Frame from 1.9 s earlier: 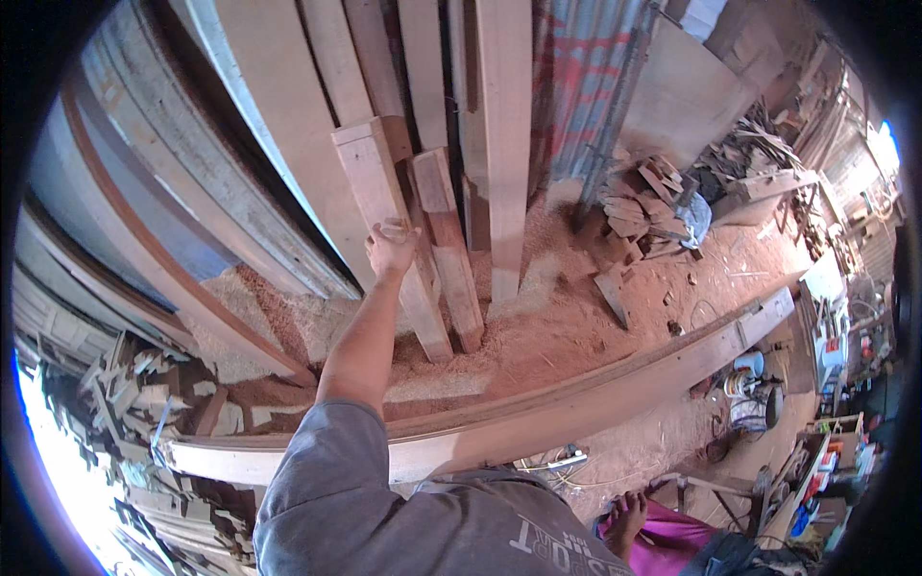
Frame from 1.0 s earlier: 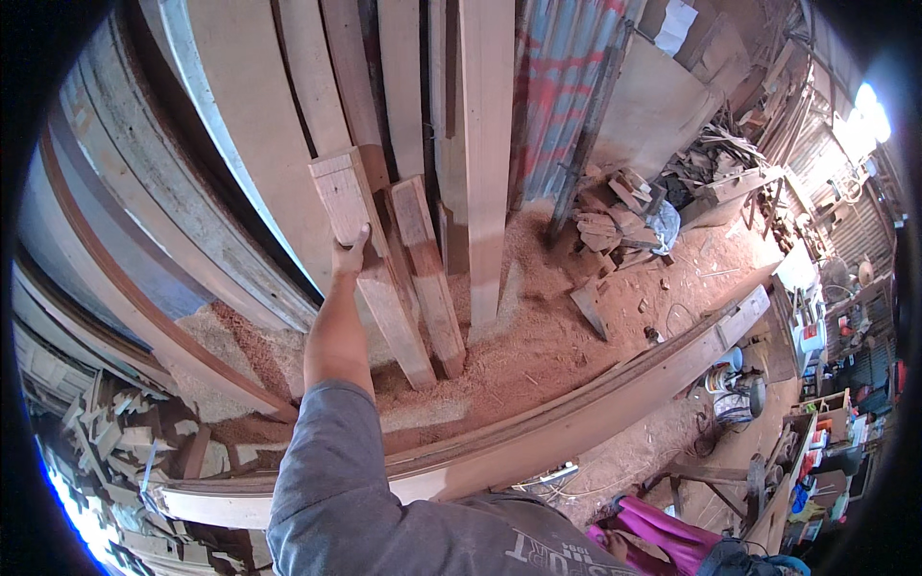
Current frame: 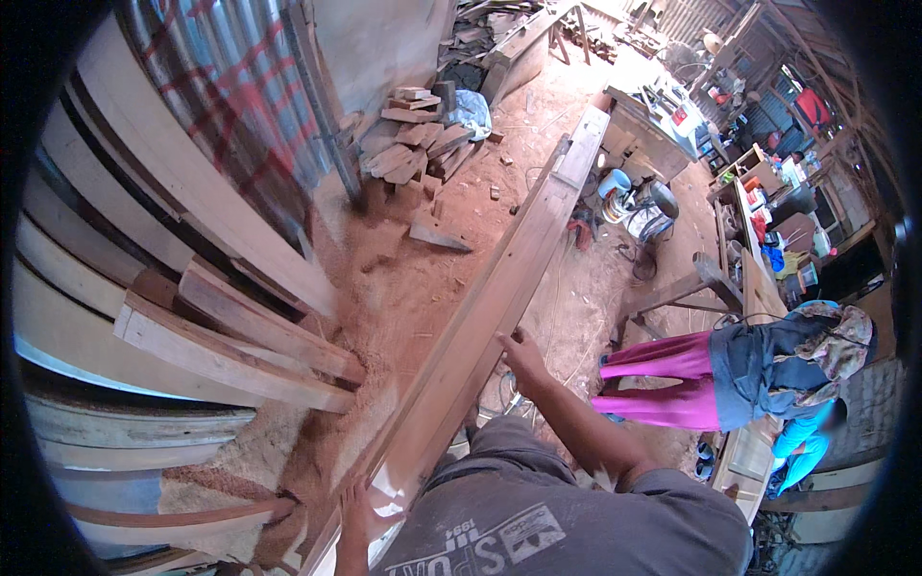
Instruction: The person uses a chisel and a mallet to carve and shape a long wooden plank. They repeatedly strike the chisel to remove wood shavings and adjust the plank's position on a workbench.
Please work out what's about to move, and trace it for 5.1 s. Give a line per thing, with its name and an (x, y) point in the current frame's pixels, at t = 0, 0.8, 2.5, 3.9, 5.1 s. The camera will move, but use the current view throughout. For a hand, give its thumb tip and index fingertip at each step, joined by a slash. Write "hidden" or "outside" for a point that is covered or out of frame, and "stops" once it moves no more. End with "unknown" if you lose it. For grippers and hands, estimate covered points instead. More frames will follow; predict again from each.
short thick wooden plank: (223, 363) (223, 363) (223, 363) (232, 377) (369, 489)
long planed wooden plank: (461, 372) (402, 463) hidden (110, 497) (110, 497)
right hand: (499, 336)/(507, 328) (517, 296)/(475, 298) (282, 420)/(273, 403) (579, 385)/(575, 389) (449, 399)/(419, 371)

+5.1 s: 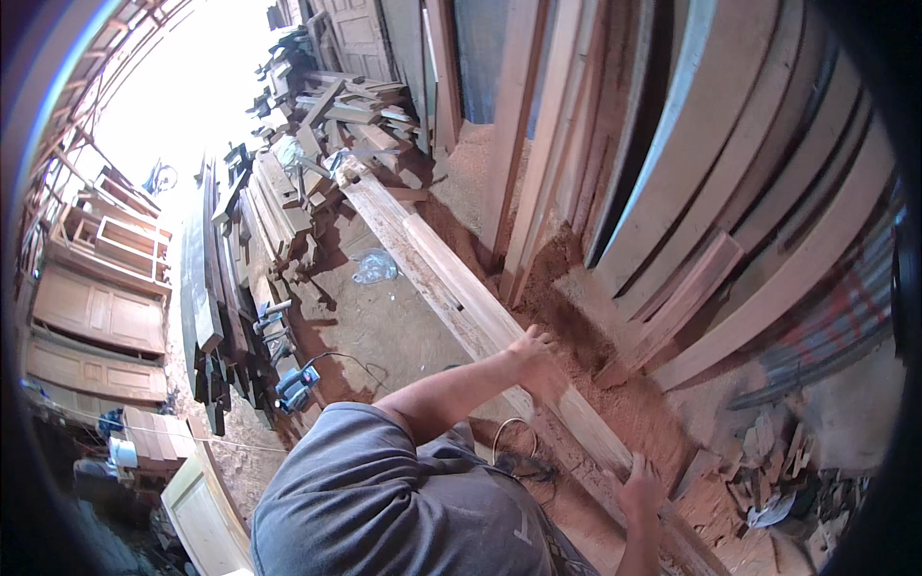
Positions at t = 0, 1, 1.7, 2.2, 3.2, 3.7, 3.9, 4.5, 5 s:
short thick wooden plank: (545, 377) (415, 248) (351, 206) (323, 198) (323, 198) (384, 220) (377, 214) (308, 152) (308, 152)
chisel with frayed handle end: (277, 308) (277, 308) (277, 308) (274, 330) (307, 216) (381, 208) (379, 210) (338, 155) (313, 151)
hatchet with wooden handle: hidden (273, 314) (273, 314) (272, 312) (372, 237) (447, 295) (450, 296) (406, 235) (363, 189)
left hand: (539, 408)/(562, 370) (350, 357)/(343, 346) (300, 336)/(300, 345) (280, 338)/(282, 345) (330, 232)/(342, 212) (388, 228)/(395, 224) (388, 229)/(396, 224) (349, 163)/(354, 156) (322, 139)/(321, 144)
right hand: (606, 476)/(637, 455) (488, 356)/(520, 333) (359, 274)/(361, 248) (287, 314)/(302, 304) (381, 271)/(399, 260) (449, 324)/(473, 307) (451, 323)/(475, 310) (413, 265)/(432, 250) (362, 210)/(380, 203)

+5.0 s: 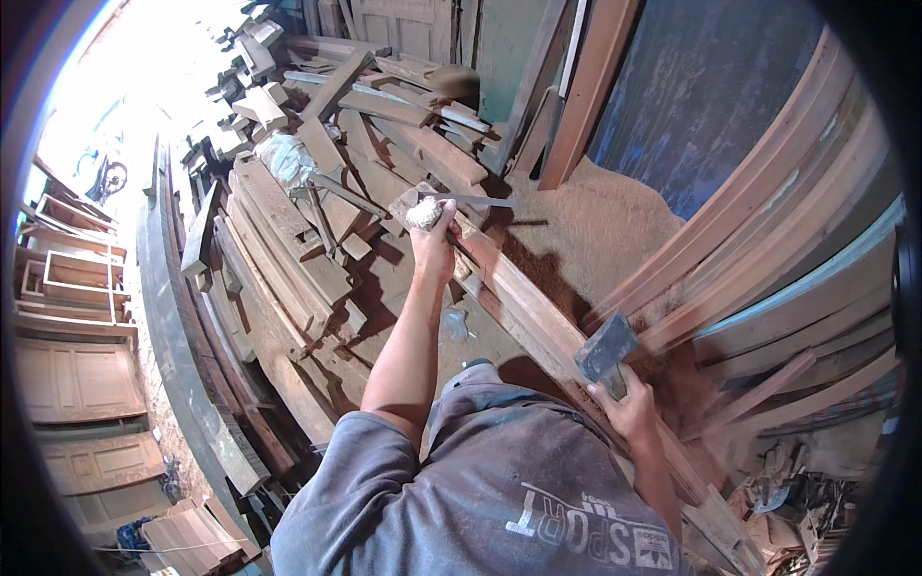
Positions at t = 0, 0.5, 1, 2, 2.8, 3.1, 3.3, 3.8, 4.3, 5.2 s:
chisel with frayed handle end: (429, 222) (443, 233) (456, 227) (463, 226) (432, 237) (436, 233) (441, 237) (447, 236) (461, 248) (454, 224)
hatchet with wooden handle: (609, 363) (592, 319) (518, 73) (522, 65) (544, 220) (586, 257) (590, 264) (565, 247) (472, 217) (485, 88)
left hand: (452, 202)/(447, 209) (468, 216)/(459, 222) (484, 214)/(475, 214) (488, 224)/(479, 224) (454, 220)/(447, 231) (462, 218)/(453, 228) (468, 221)/(459, 232) (476, 224)/(465, 231) (480, 234)/(475, 224) (489, 217)/(481, 223)
right hand: (595, 386)/(611, 368) (579, 352)/(594, 335) (515, 136)/(521, 131) (506, 132)/(525, 131) (532, 248)/(550, 254) (569, 281)/(574, 305) (575, 291)/(579, 312) (551, 281)/(565, 281) (479, 238)/(509, 227) (468, 142)/(506, 138)

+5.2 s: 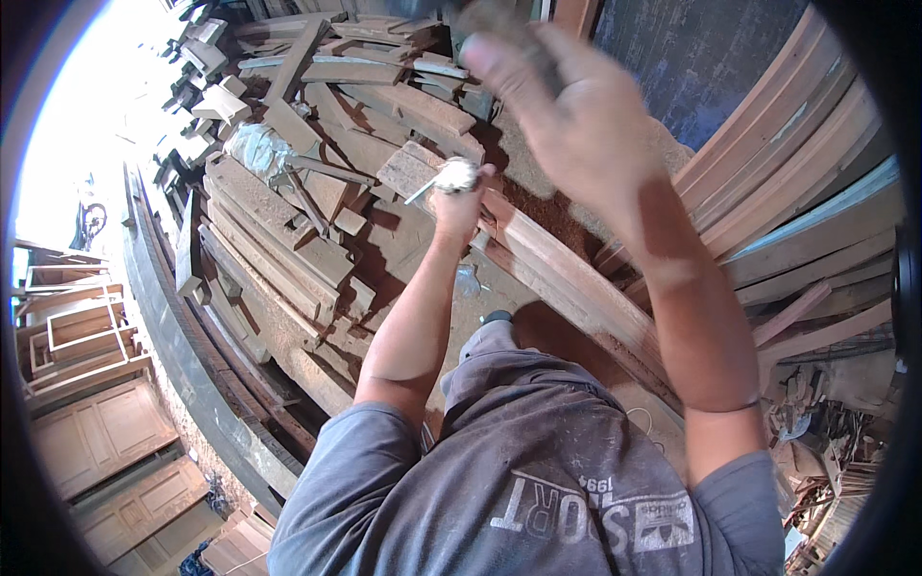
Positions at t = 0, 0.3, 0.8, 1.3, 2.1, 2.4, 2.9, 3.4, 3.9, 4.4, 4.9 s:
chisel with frayed handle end: (458, 181) (476, 175) (476, 186) (479, 167) (493, 203) (469, 180) (487, 182) (474, 177) (490, 181) stops
hatchet with wooden handle: (483, 22) (491, 127) (517, 160) (626, 192) (530, 157) (581, 91) (574, 55) (555, 55) (551, 146) (551, 130) (495, 114)
left hand: (494, 166)/(485, 174) (505, 176)/(499, 164) (504, 172)/(497, 164) (510, 166)/(498, 171) (516, 193)/(508, 190) (503, 175)/(492, 180) (513, 175)/(505, 176) (503, 174)/(493, 178) (520, 184)/(514, 181) (505, 167)/(499, 174) (506, 182)/(505, 178)
right hand: (474, 89)/(514, 79) (504, 155)/(533, 142) (522, 201)/(544, 201) (614, 225)/(618, 260) (538, 172)/(564, 179) (560, 138)/(576, 150) (534, 99)/(556, 124) (504, 126)/(526, 130) (537, 180)/(553, 186) (536, 180)/(560, 179) (500, 156)/(533, 157)

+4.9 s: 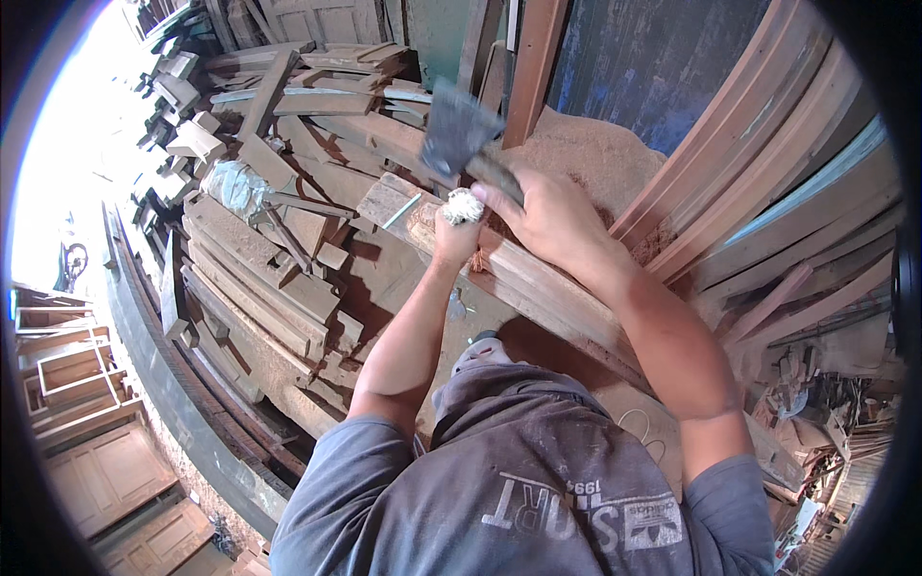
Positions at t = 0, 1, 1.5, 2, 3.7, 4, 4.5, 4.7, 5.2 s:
chisel with frayed handle end: (464, 210) (609, 334) (759, 426) (763, 429) (762, 435) (749, 425) (744, 428) (757, 434) (756, 416)
hatchet with wooden handle: (474, 148) (620, 428) (633, 471) (670, 492) (770, 465) (764, 464) (690, 503) (665, 495) (654, 499)
left hand: (486, 209)/(484, 205) (609, 357)/(614, 347) (759, 432)/(763, 427) (765, 435)/(764, 432) (758, 462)/(759, 449) (743, 449)/(748, 442) (736, 447)/(737, 439) (752, 442)/(757, 444) (753, 427)/(764, 426)
right hand: (482, 191)/(513, 186) (607, 443)/(603, 453) (623, 487)/(611, 490) (663, 501)/(651, 500) (758, 473)/(745, 481) (760, 475)/(752, 480) (689, 495)/(674, 492) (664, 489)/(647, 488) (653, 495)/(634, 493)

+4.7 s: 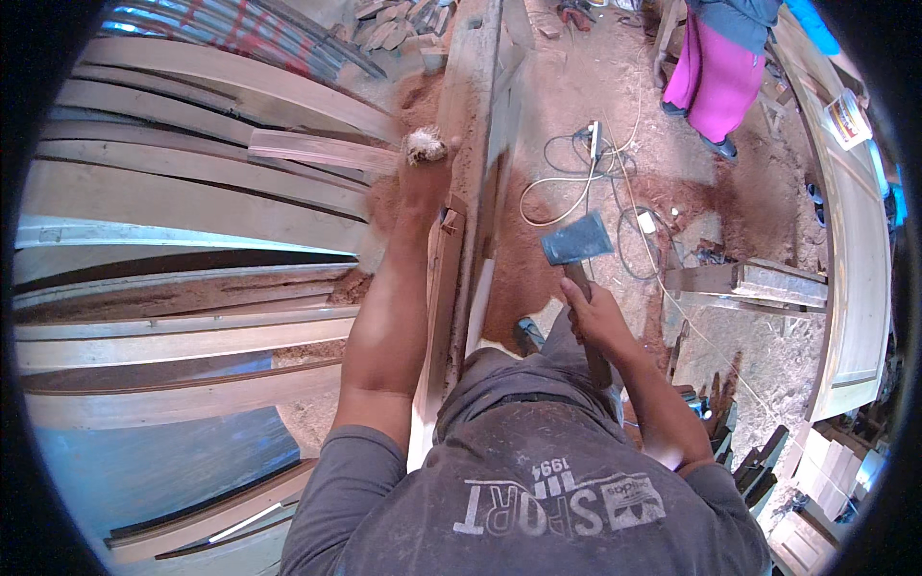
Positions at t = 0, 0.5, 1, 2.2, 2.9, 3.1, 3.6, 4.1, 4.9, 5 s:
chisel with frayed handle end: (428, 153) (397, 205) (402, 203) (427, 201) (484, 224) (405, 181) (413, 199) (421, 203) (409, 188) (415, 185)
hatchet with wooden handle: (578, 261) (588, 278) (448, 89) (413, 184) (513, 153) (553, 171) (456, 97) (372, 47) (353, 93) (406, 83)
left hand: (443, 149)/(441, 138) (417, 187)/(403, 174) (421, 176)/(412, 191) (456, 182)/(446, 175) (484, 212)/(484, 199) (416, 160)/(408, 167) (428, 171)/(418, 181) (437, 191)/(427, 180) (424, 166)/(403, 150) (428, 168)/(407, 150)
right hand: (565, 282)/(573, 302) (577, 301)/(584, 319) (455, 166)/(467, 151) (432, 188)/(448, 164) (505, 195)/(516, 202) (544, 203)/(544, 217) (458, 171)/(480, 157) (381, 124)/(422, 112) (390, 154)/(413, 126) (405, 171)/(431, 147)

